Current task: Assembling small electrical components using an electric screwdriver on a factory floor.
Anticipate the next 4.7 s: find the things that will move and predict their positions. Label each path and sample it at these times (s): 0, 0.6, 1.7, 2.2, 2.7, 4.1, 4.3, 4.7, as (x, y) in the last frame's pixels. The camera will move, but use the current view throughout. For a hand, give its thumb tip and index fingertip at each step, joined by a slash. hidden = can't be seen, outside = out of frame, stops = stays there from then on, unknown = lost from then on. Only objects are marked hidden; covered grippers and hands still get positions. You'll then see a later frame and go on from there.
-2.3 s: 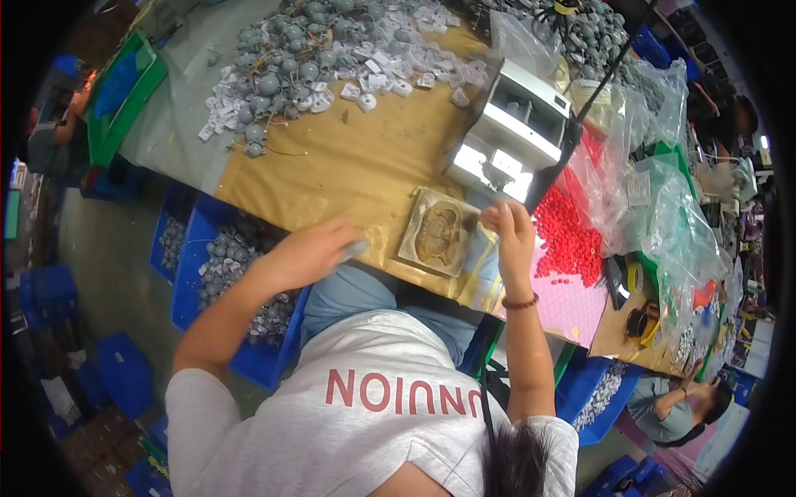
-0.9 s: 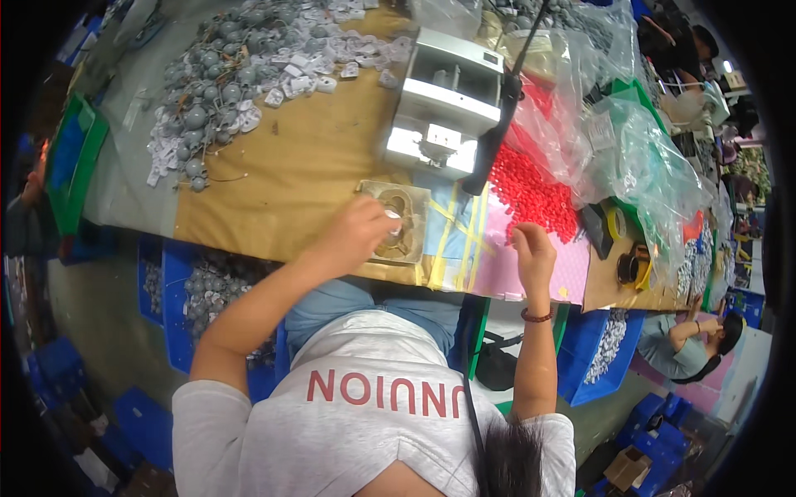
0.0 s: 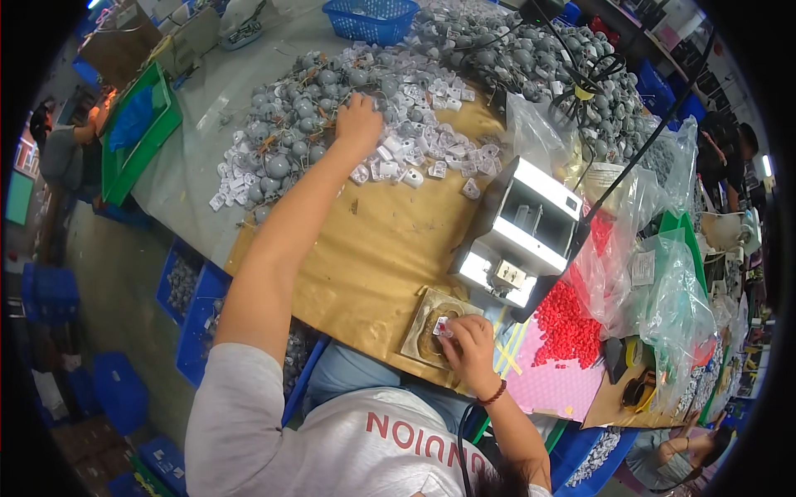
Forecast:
black electric screwdriver: (556, 267) (556, 267) (556, 267) (556, 267) (556, 267) (604, 303) (608, 293) (557, 252)
grey ball with wire: hidden (470, 295) hidden (478, 344) (494, 327) (449, 326) stops
left hand: (369, 127)/(374, 118) (450, 297)/(474, 260) (422, 348)/(433, 331) (425, 342)/(444, 327) (427, 341)/(443, 329) (439, 329)/(451, 313) stops
right hand: (447, 339)/(451, 326) (462, 322)/(472, 296) (450, 349)/(444, 330) (475, 360)/(483, 342) (487, 330)/(490, 312) (575, 287)/(606, 281) (570, 270)/(597, 256) (515, 255)/(533, 236)

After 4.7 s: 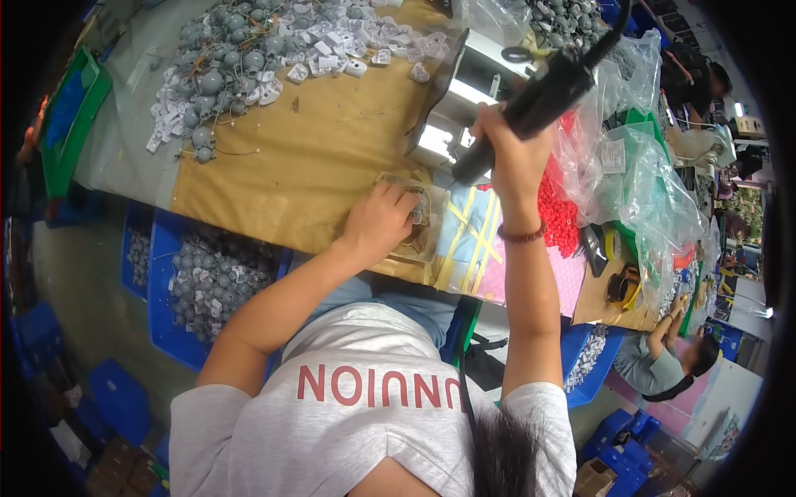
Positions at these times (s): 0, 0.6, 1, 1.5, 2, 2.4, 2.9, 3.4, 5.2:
black electric screwdriver: (525, 114) (500, 185) (495, 229) (512, 180) (520, 145) stops
left hand: (408, 220)/(415, 200) (408, 218)/(414, 201) (407, 221)/(412, 205) (409, 216)/(413, 194) (406, 225)/(414, 204) (407, 224)/(414, 202) (275, 279)/(284, 260) (337, 70)/(339, 60) (281, 59)/(275, 40)
right hand: (480, 111)/(497, 93) (444, 183)/(466, 157) (439, 208)/(438, 206) (469, 178)/(480, 170) (439, 202)/(440, 192) (429, 172)/(426, 173) (452, 219)/(447, 213) (473, 261)/(472, 257) (418, 235)/(413, 218)

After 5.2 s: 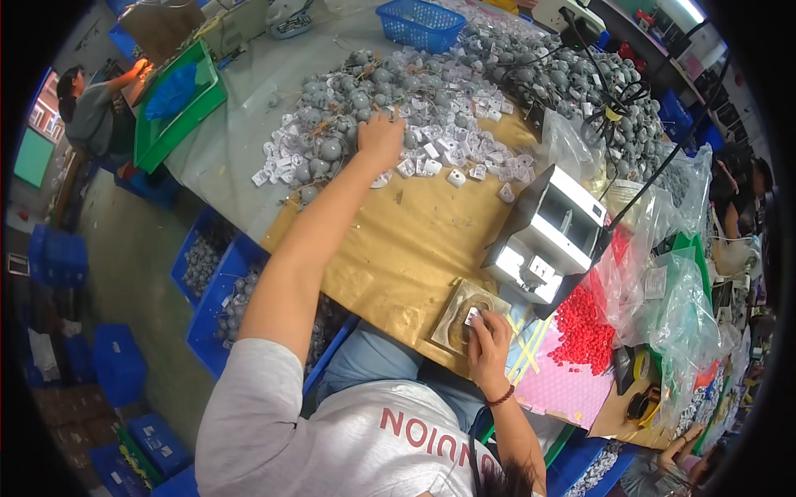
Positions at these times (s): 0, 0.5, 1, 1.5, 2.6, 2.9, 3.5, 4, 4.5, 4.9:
grey ball with wire: hidden (442, 193) (432, 196) (445, 194) (457, 320) (461, 320) (457, 319) (454, 319) (456, 316) (461, 320)
grey ball with wire: hidden (474, 219) (465, 257) stops
grey ball with wire: hidden (450, 217) (416, 221) (469, 220) stops
small grey ball with wire: hidden (465, 237) (425, 259) stops
left hand: (398, 147)/(396, 128) (448, 204)/(447, 181) (440, 191)/(429, 184) (435, 182)/(447, 188) (460, 331)/(462, 307) (460, 331)/(467, 313) (466, 325)/(473, 316) (461, 325)/(461, 310) stops
right hand: (476, 336)/(477, 321) (491, 326)/(493, 315) (489, 320)/(488, 312) (481, 304)/(485, 290) (478, 336)/(475, 320) (481, 342)/(476, 322) (483, 337)/(472, 317) (480, 338)/(474, 318) stops

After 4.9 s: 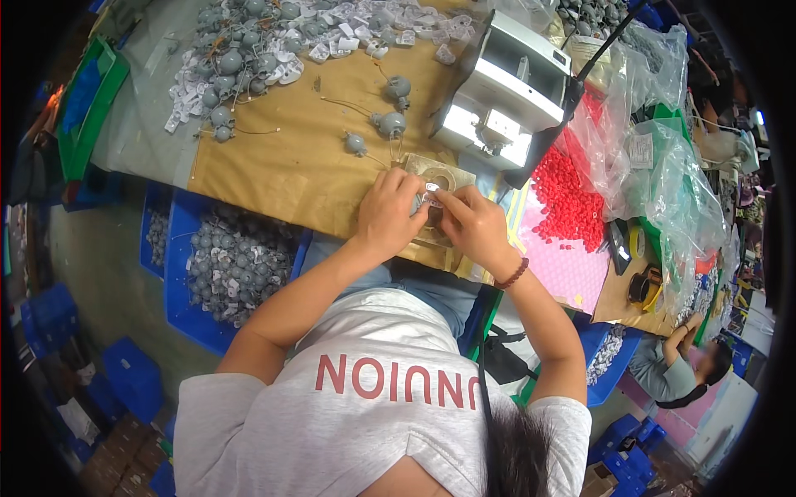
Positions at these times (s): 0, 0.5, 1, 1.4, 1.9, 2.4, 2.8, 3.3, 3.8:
grey ball with wire: (415, 203) (414, 196) (414, 179) (409, 199) (447, 202) (480, 206) (490, 186) (441, 186) (442, 186)
left hand: (424, 206)/(419, 190) (430, 210)/(427, 180) (417, 189)/(427, 164) (413, 201)/(414, 185) (414, 212)/(431, 191) (408, 215)/(431, 198) (406, 215)/(431, 198) (409, 214)/(425, 201) (430, 203)/(440, 179)
right hand: (446, 213)/(436, 197) (449, 201)/(444, 187) (446, 216)/(434, 194) (441, 223)/(439, 209) (440, 223)/(437, 204) (478, 221)/(481, 205) (487, 189)/(488, 173) (436, 197)/(451, 184) (467, 181)/(478, 164)

